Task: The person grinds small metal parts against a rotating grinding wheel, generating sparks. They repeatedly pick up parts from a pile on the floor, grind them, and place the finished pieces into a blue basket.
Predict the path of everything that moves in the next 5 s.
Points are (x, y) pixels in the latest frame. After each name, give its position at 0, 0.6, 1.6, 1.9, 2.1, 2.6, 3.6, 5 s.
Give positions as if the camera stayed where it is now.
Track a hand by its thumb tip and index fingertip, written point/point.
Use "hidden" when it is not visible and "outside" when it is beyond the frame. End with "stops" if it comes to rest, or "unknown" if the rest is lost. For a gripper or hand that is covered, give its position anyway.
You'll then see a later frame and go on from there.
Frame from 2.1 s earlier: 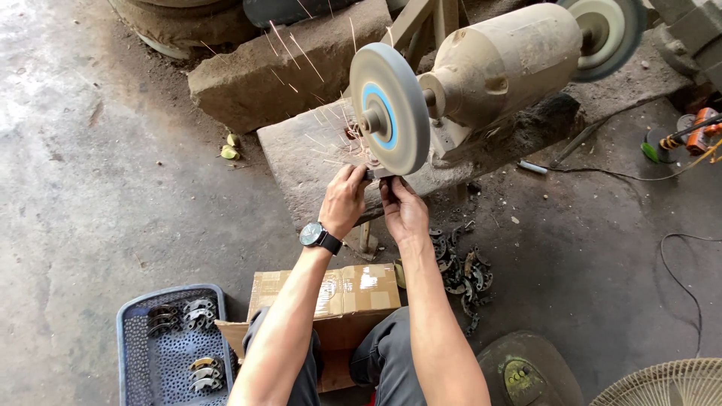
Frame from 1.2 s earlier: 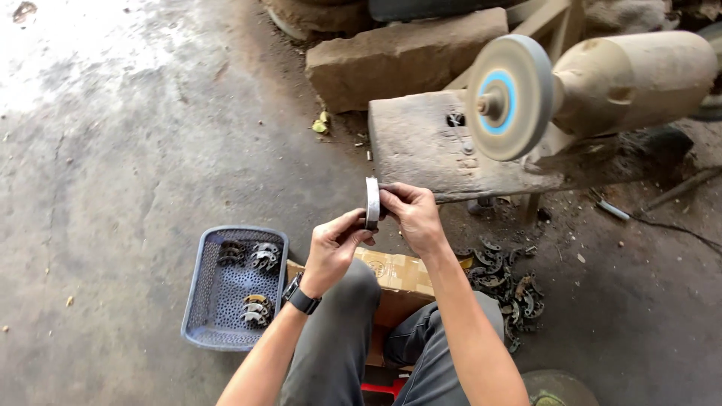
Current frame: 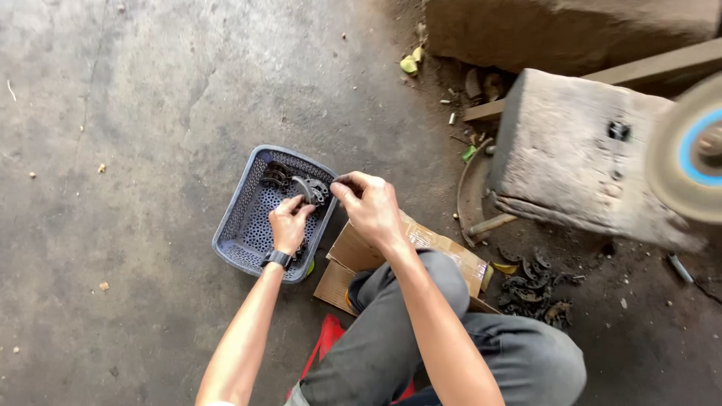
curved metal clutch shoe: (302, 189) (303, 204) (284, 206) (278, 207) stops
curved metal clutch shoe: hidden hidden hidden hidden hidden (511, 293) (590, 208) (584, 188)
left hand: (313, 205)/(308, 196) (315, 211)/(309, 212) (652, 353)/(683, 336) (646, 347)/(659, 326) (626, 330)/(637, 312) (613, 312)/(619, 292) (570, 215)/(570, 205) (586, 191)/(582, 185)
right hand: (336, 185)/(339, 182) (324, 186)/(325, 180) (606, 315)/(604, 312) (521, 310)/(521, 311) (498, 292)/(510, 298) (503, 293)/(510, 302) (600, 220)/(597, 210) (601, 203)/(594, 193)

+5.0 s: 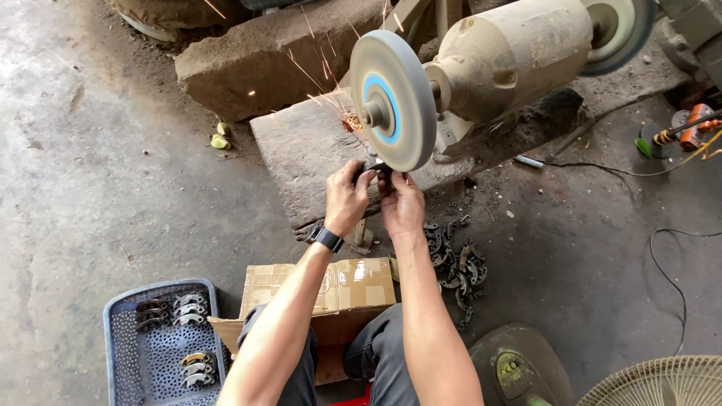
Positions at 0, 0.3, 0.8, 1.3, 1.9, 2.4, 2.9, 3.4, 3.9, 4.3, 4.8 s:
curved metal clutch shoe: (376, 167) (377, 168) (374, 168) (374, 169) (375, 170) (368, 168) (367, 168) (369, 167) (372, 168) (361, 165) (367, 174)
left hand: (371, 173)/(367, 169) (375, 171)/(370, 166) (372, 174)/(367, 167) (370, 177)/(364, 174) (374, 175)/(368, 168) (352, 179)/(349, 168) (359, 181)/(355, 174) (362, 179)/(358, 170) (365, 177)/(362, 168) (350, 181)/(348, 170) (362, 184)/(360, 178)
right hand: (399, 169)/(394, 161) (404, 170)/(397, 163) (399, 171)/(397, 161) (398, 170)/(394, 162) (406, 168)/(399, 160) (385, 170)/(379, 163) (386, 168)/(383, 161) (389, 168)/(385, 161) (394, 169)/(390, 162) (377, 166)/(372, 159) (388, 169)/(383, 162)

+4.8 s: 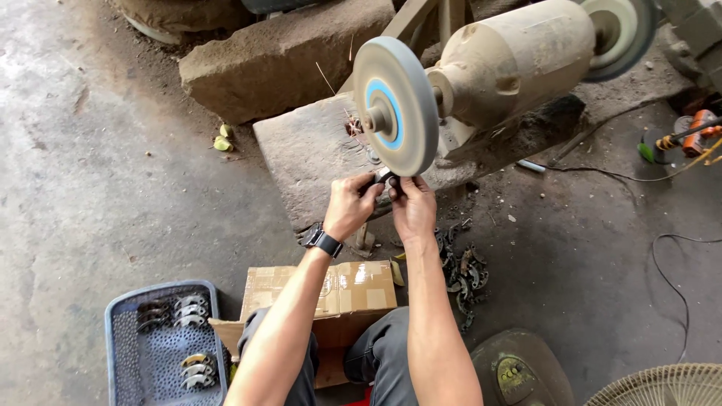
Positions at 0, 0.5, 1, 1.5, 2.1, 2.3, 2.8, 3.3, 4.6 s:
left hand: (379, 186)/(378, 180) (386, 179)/(384, 166) (390, 179)/(388, 168) (373, 185)/(371, 172) (370, 182)/(368, 171) stops

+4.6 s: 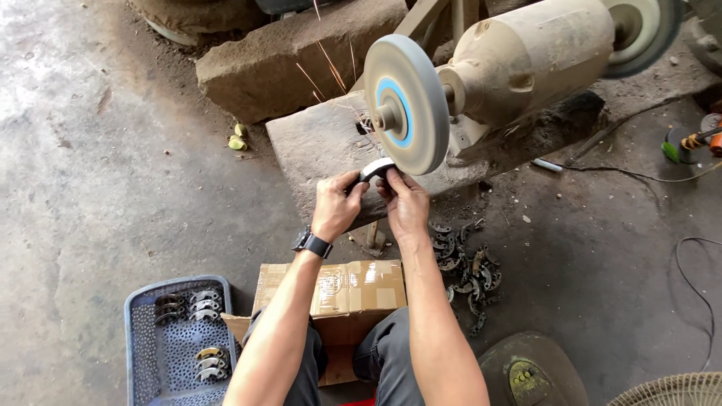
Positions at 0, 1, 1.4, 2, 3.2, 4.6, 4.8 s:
curved metal clutch shoe: (376, 168) (379, 171) (390, 178) (391, 177) (398, 179) (388, 172) (393, 175)
left hand: (365, 184)/(362, 172) (360, 185)/(360, 172) (388, 186)/(383, 184) (390, 185)/(383, 184) (400, 184)/(393, 179) (375, 185)/(372, 174) (388, 185)/(386, 176)
right hand: (393, 172)/(389, 166) (394, 176)/(390, 170) (416, 174)/(413, 163) (418, 172)/(414, 164) (428, 174)/(421, 164) (408, 175)/(404, 168) (419, 176)/(413, 169)

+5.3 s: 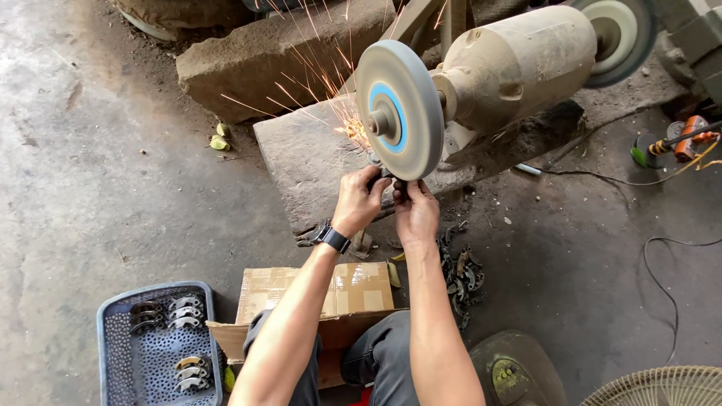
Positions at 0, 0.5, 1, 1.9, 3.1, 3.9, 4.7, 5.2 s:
curved metal clutch shoe: (389, 176) (375, 172) (372, 172) (377, 170) (373, 173) (386, 175) (390, 177) (389, 171)
left hand: (386, 178)/(380, 175) (364, 182)/(360, 173) (366, 185)/(362, 179) (368, 185)/(364, 176) (355, 186)/(355, 176) (379, 185)/(376, 188) (375, 188)/(374, 173) (372, 181)/(379, 165)
right hand: (414, 177)/(409, 170) (394, 178)/(388, 171) (390, 174)/(387, 168) (393, 172)/(389, 165) (386, 179)/(380, 172) (405, 177)/(400, 175) stops

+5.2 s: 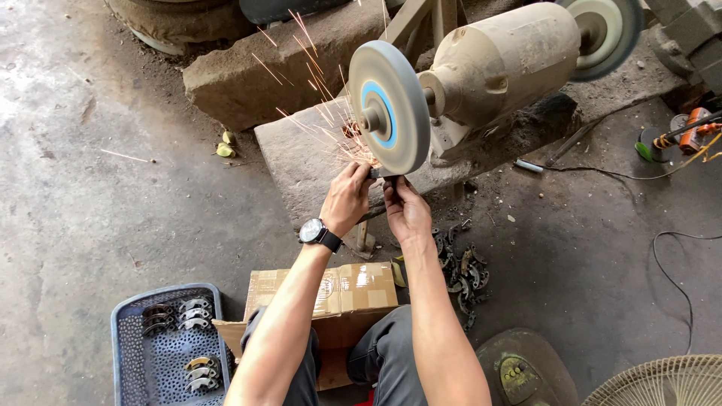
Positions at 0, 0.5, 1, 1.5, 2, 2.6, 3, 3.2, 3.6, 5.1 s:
curved metal clutch shoe: (384, 173) (367, 176) (291, 251) (244, 280) (167, 301) (211, 295) hidden hidden hidden hidden
left hand: (366, 181)/(372, 166) (346, 191)/(344, 178) (288, 288)/(288, 266) (252, 320)/(249, 299) (183, 314)/(176, 307) (211, 311)/(210, 304) (190, 285)/(178, 274) (211, 272)/(202, 258) (420, 282)/(427, 259) (442, 264)/(445, 249)
right hand: (402, 178)/(397, 174) (381, 179)/(378, 173) (295, 238)/(288, 239) (244, 266)/(241, 269) (155, 310)/(152, 296) (163, 309)/(163, 297) (185, 290)/(185, 279) (229, 268)/(231, 264) (422, 245)/(422, 242) (457, 258)/(466, 256)

